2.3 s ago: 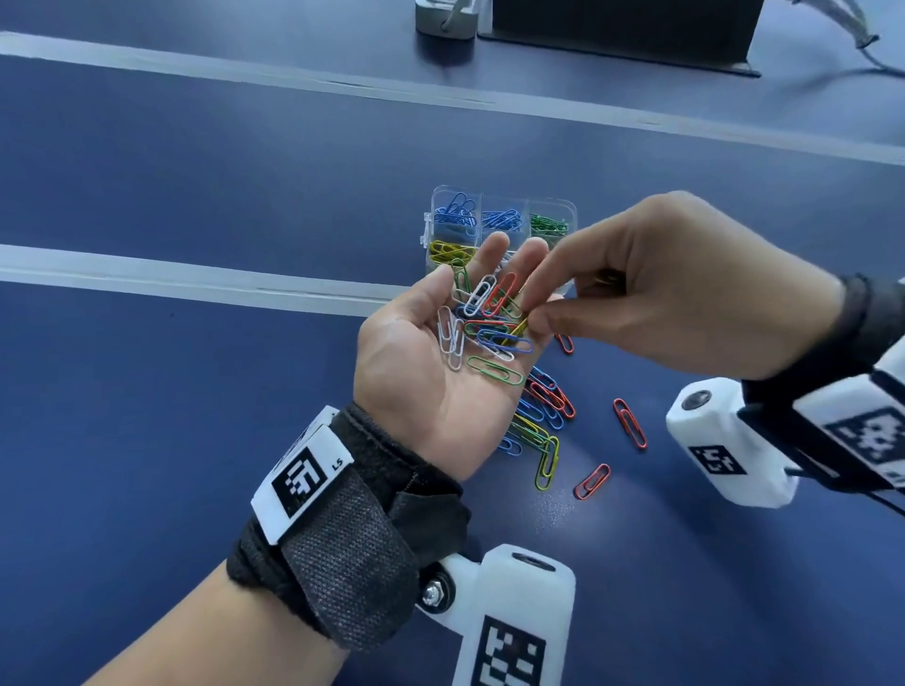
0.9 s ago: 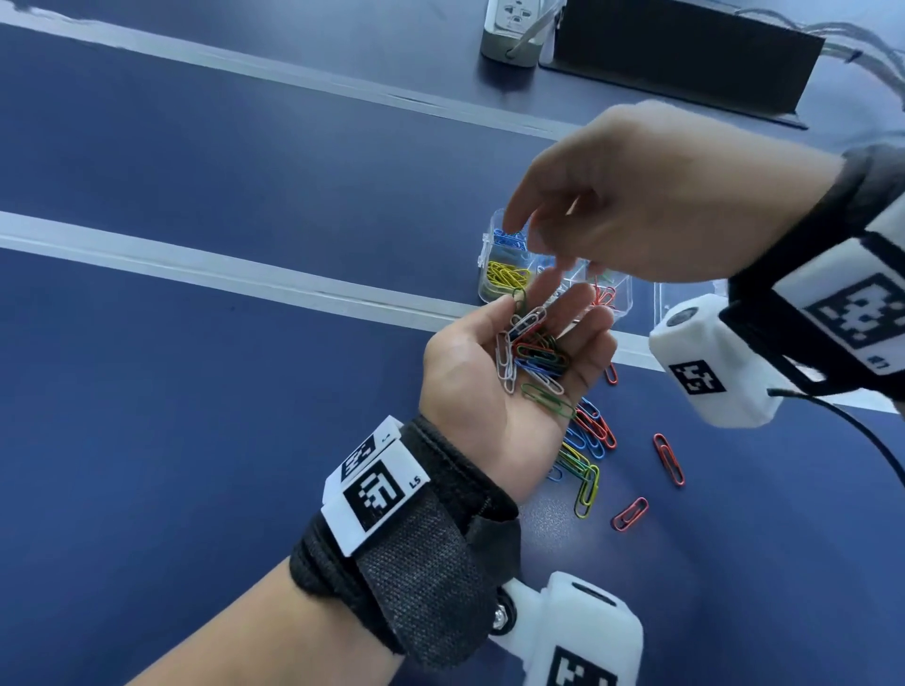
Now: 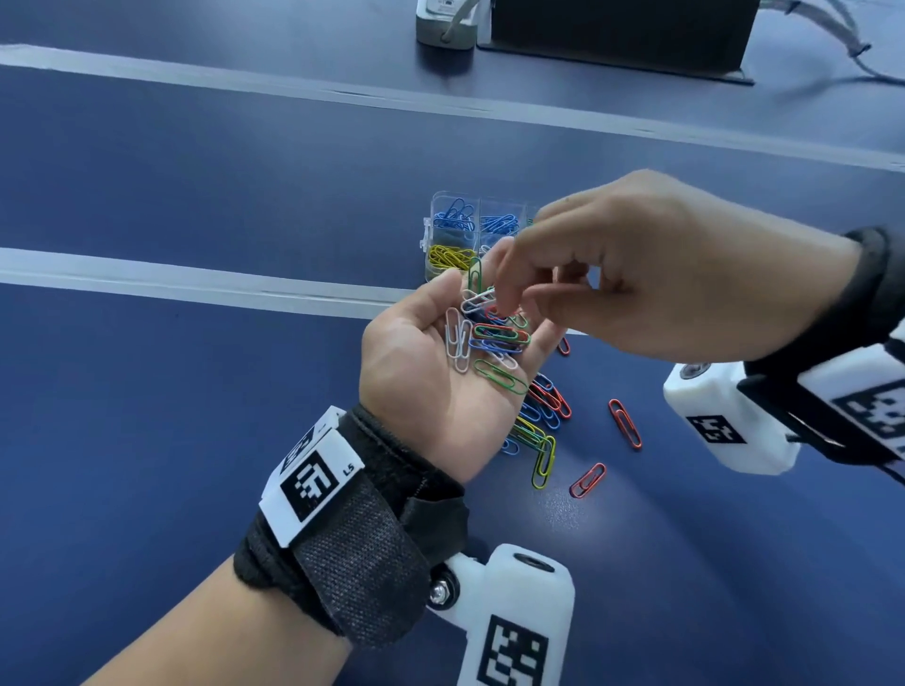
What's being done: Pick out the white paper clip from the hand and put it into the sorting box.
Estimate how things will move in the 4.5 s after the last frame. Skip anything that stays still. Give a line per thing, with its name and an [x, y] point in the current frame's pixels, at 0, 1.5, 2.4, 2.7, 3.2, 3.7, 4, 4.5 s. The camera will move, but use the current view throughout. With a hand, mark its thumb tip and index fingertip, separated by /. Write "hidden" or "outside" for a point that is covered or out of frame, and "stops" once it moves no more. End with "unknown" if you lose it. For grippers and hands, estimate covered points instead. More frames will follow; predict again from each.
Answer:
small bunch of red paper clips: [501, 321] [483, 292] [547, 233] [545, 264] stops
small bunch of blue paper clips: [489, 344] [489, 331] [489, 338] [476, 331] stops
left hand: [465, 270]/[527, 241] [473, 275]/[516, 261] [468, 274]/[518, 257] [455, 270]/[504, 249] [445, 267]/[497, 245] [452, 268]/[502, 245] stops
right hand: [532, 300]/[496, 320] [498, 310]/[526, 332] [572, 238]/[582, 242] [575, 250]/[571, 261] [575, 233]/[547, 245] [564, 232]/[557, 251] [571, 235]/[560, 257] [563, 227]/[543, 245]

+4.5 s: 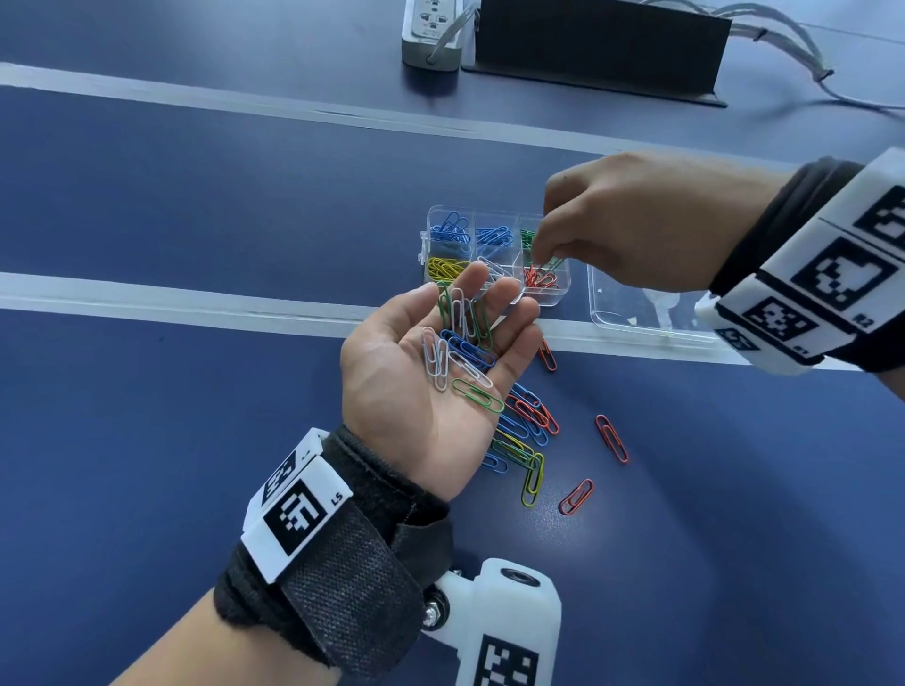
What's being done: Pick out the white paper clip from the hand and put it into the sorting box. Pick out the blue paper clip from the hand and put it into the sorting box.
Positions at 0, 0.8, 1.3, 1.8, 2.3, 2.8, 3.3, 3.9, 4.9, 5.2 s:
small bunch of green paper clips: [478, 395] [489, 401] [492, 401] [496, 408] [459, 381] [471, 376] [536, 225] [537, 239] hidden hidden
small bunch of white paper clips: [437, 361] [450, 362] [456, 364] [462, 367] [435, 348] [452, 355] [434, 351] [436, 352] [449, 352] [445, 347]
small bunch of blue paper clips: [467, 349] [481, 348] [488, 352] [494, 365] [463, 334] [469, 338] [468, 344] [469, 345] [484, 349] [482, 343]
left hand: [442, 288]/[493, 262] [455, 292]/[521, 266] [482, 297]/[524, 262] [479, 299]/[525, 282] [443, 292]/[495, 251] [469, 298]/[520, 259] [433, 286]/[495, 260] [432, 286]/[500, 259] [427, 285]/[524, 267] [422, 279]/[509, 262]
right hand: [549, 248]/[530, 265] [507, 273]/[483, 280] [517, 320]/[513, 311] [476, 302]/[459, 293] [486, 391]/[478, 390] [486, 373]/[472, 369] [550, 203]/[538, 205] [556, 223]/[523, 223] [500, 321]/[473, 321] [502, 304]/[477, 307]

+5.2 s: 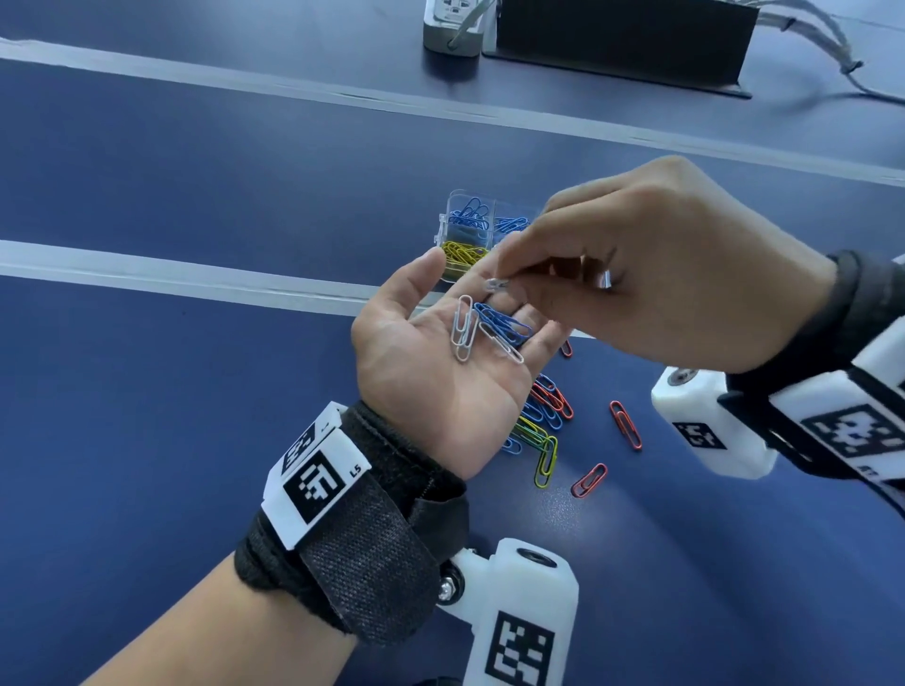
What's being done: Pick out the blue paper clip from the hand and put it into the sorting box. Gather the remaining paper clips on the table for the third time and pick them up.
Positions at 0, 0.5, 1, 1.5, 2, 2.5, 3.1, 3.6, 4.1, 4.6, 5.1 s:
small bunch of white paper clips: [464, 327] [458, 323] [454, 325] [484, 229] hidden hidden hidden hidden hidden hidden hidden
small bunch of blue paper clips: [501, 324] [483, 281] [476, 281] [470, 281] [439, 279] [437, 277] [456, 274] [460, 242] [510, 225] hidden hidden
left hand: [443, 259]/[530, 243] [434, 261]/[511, 236] [425, 274]/[497, 254] [420, 255]/[478, 218] [392, 249]/[449, 215] [391, 245]/[448, 212] [396, 239]/[471, 212] [395, 238]/[480, 213] [400, 237]/[419, 238] [533, 258]/[567, 212] [523, 460]/[532, 320]
right hand: [523, 284]/[498, 288] [475, 325]/[474, 329] [428, 309]/[434, 319] [491, 236]/[482, 230] [507, 239]/[493, 234] [537, 255]/[496, 273] [485, 216]/[466, 213] [475, 242]/[442, 232] [496, 207]/[484, 189] [586, 365]/[543, 359] [592, 520]/[574, 385]

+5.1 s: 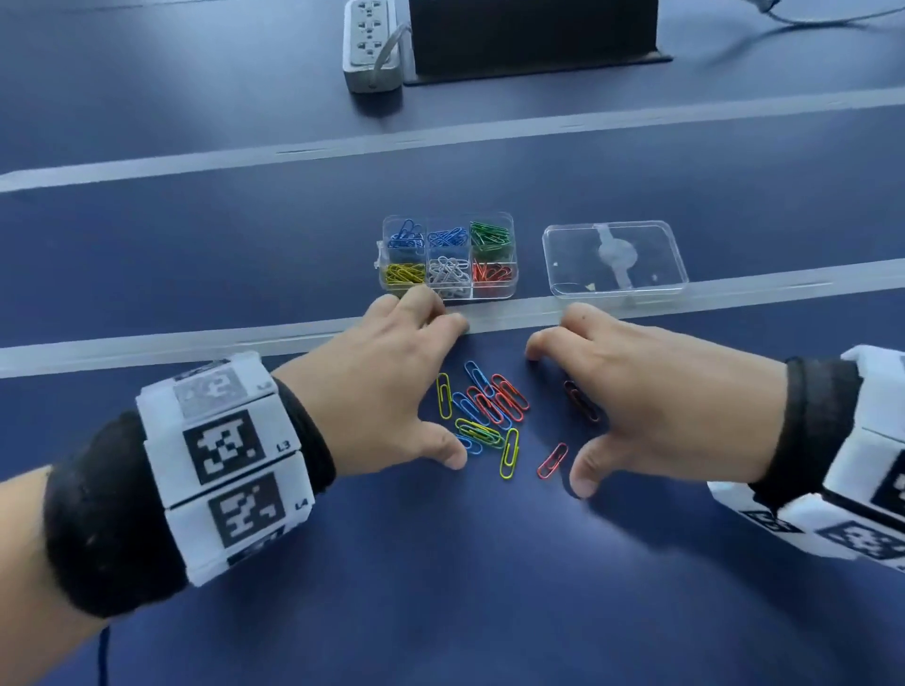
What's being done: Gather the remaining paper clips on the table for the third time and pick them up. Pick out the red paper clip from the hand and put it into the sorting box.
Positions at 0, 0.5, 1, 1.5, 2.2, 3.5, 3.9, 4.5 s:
pile of mixed-color paper clips: [485, 413] [488, 408] [485, 405] [484, 394] [457, 394] [451, 352] [407, 338] [418, 325]
red paper clip: [581, 400] [534, 384] hidden hidden hidden hidden hidden hidden
red paper clip: [553, 460] [520, 404] hidden hidden hidden hidden hidden hidden
left hand: [485, 455]/[478, 322] [478, 439]/[454, 351] [510, 481]/[465, 363] [491, 436]/[479, 343] [444, 425]/[445, 377] [460, 306]/[521, 306] [405, 287]/[447, 281] [417, 273]/[474, 267]
right hand: [557, 500]/[526, 374] [518, 481]/[489, 348] [512, 504]/[469, 370] [503, 442]/[472, 338] [458, 386]/[445, 370] [439, 351]/[400, 330] [545, 440]/[489, 443] [529, 395]/[550, 411]

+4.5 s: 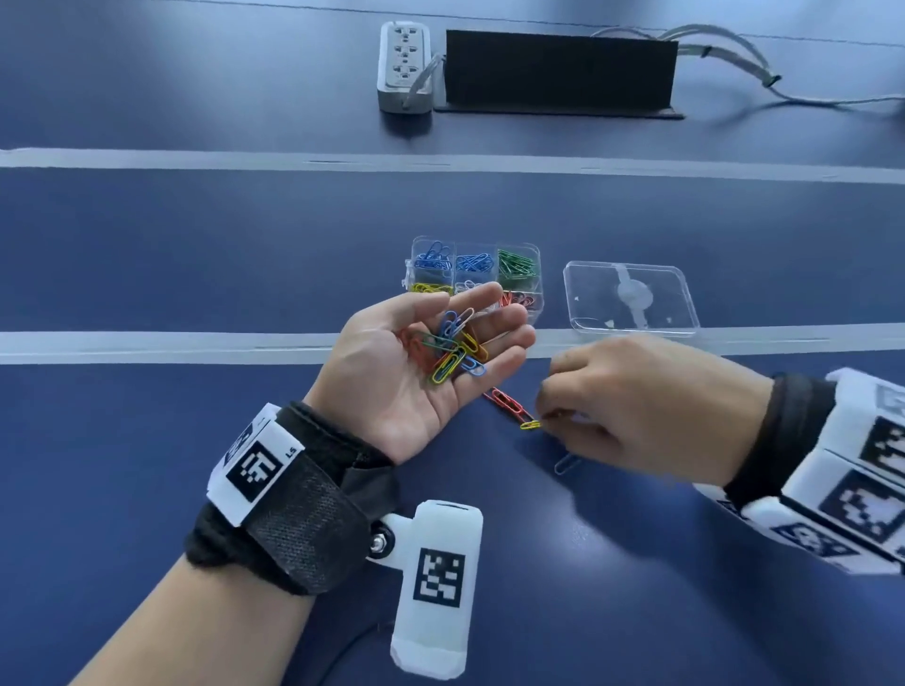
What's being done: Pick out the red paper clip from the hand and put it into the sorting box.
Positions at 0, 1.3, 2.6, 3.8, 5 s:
pile of mixed-color paper clips: [452, 348] [409, 349] [431, 363] [431, 358] [424, 358]
small bunch of red paper clips: hidden [374, 353] [406, 367] [393, 361] [387, 361]
left hand: [456, 298]/[512, 297] [406, 298]/[462, 288] [409, 323]/[468, 303] [407, 314]/[453, 287] [408, 307]/[466, 276]
right hand: [555, 426]/[570, 443] [485, 394]/[475, 389] [431, 386]/[417, 393] [428, 316]/[424, 316] [521, 280]/[477, 296]

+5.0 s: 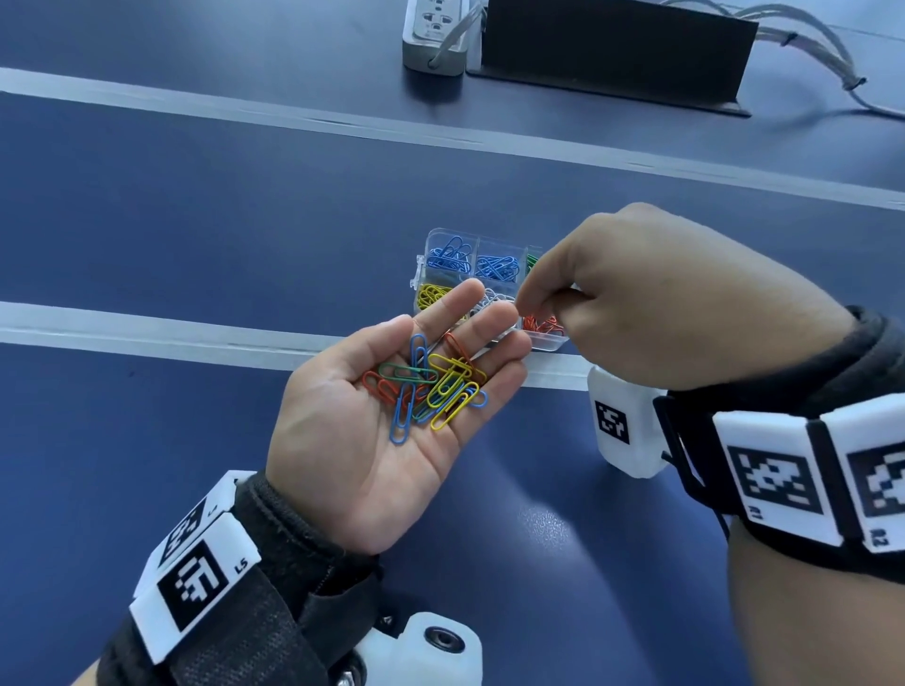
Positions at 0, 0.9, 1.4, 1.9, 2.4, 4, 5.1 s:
pile of mixed-color paper clips: [427, 388] [428, 379] [423, 382] [427, 391] [431, 401] [414, 380] [416, 371]
small bunch of red paper clips: [382, 388] [378, 381] [383, 377] hidden hidden [376, 352] [385, 351]
left hand: [413, 323]/[489, 292] [395, 317]/[478, 291] [389, 313]/[473, 298] unknown
right hand: [553, 303]/[497, 314] [440, 339]/[426, 324] [418, 347]/[397, 326] [385, 347]/[341, 343] [393, 346]/[339, 350] [385, 355]/[375, 363] [406, 352]/[400, 348]

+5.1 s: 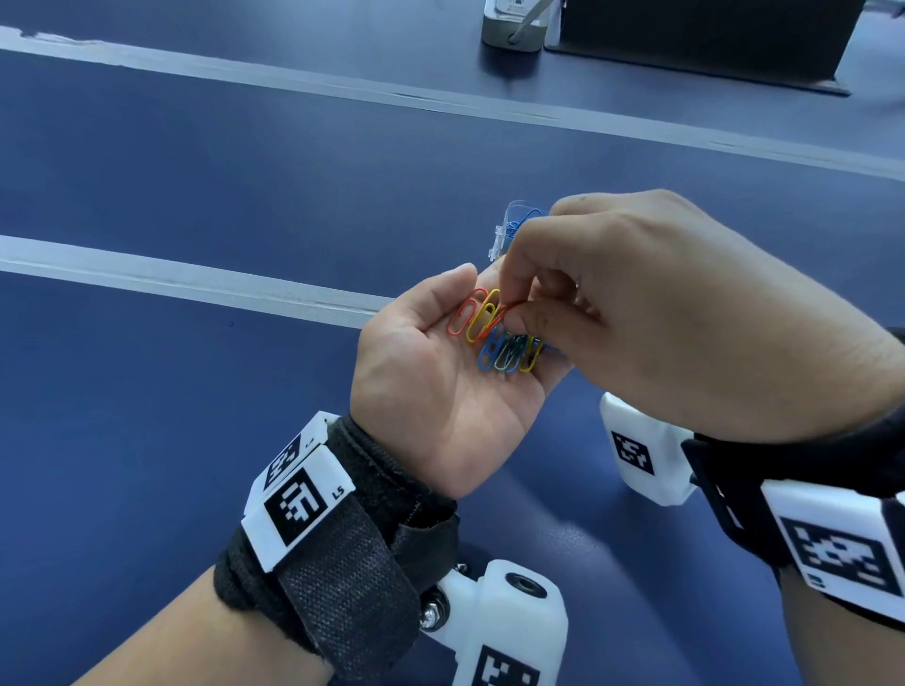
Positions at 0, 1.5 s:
pile of mixed-color paper clips: [498, 335] [517, 333]
small bunch of red paper clips: [470, 314] [573, 198]
left hand: [473, 291]/[555, 281] [476, 272]/[556, 261]
right hand: [498, 311]/[490, 308] [582, 206]/[554, 217]

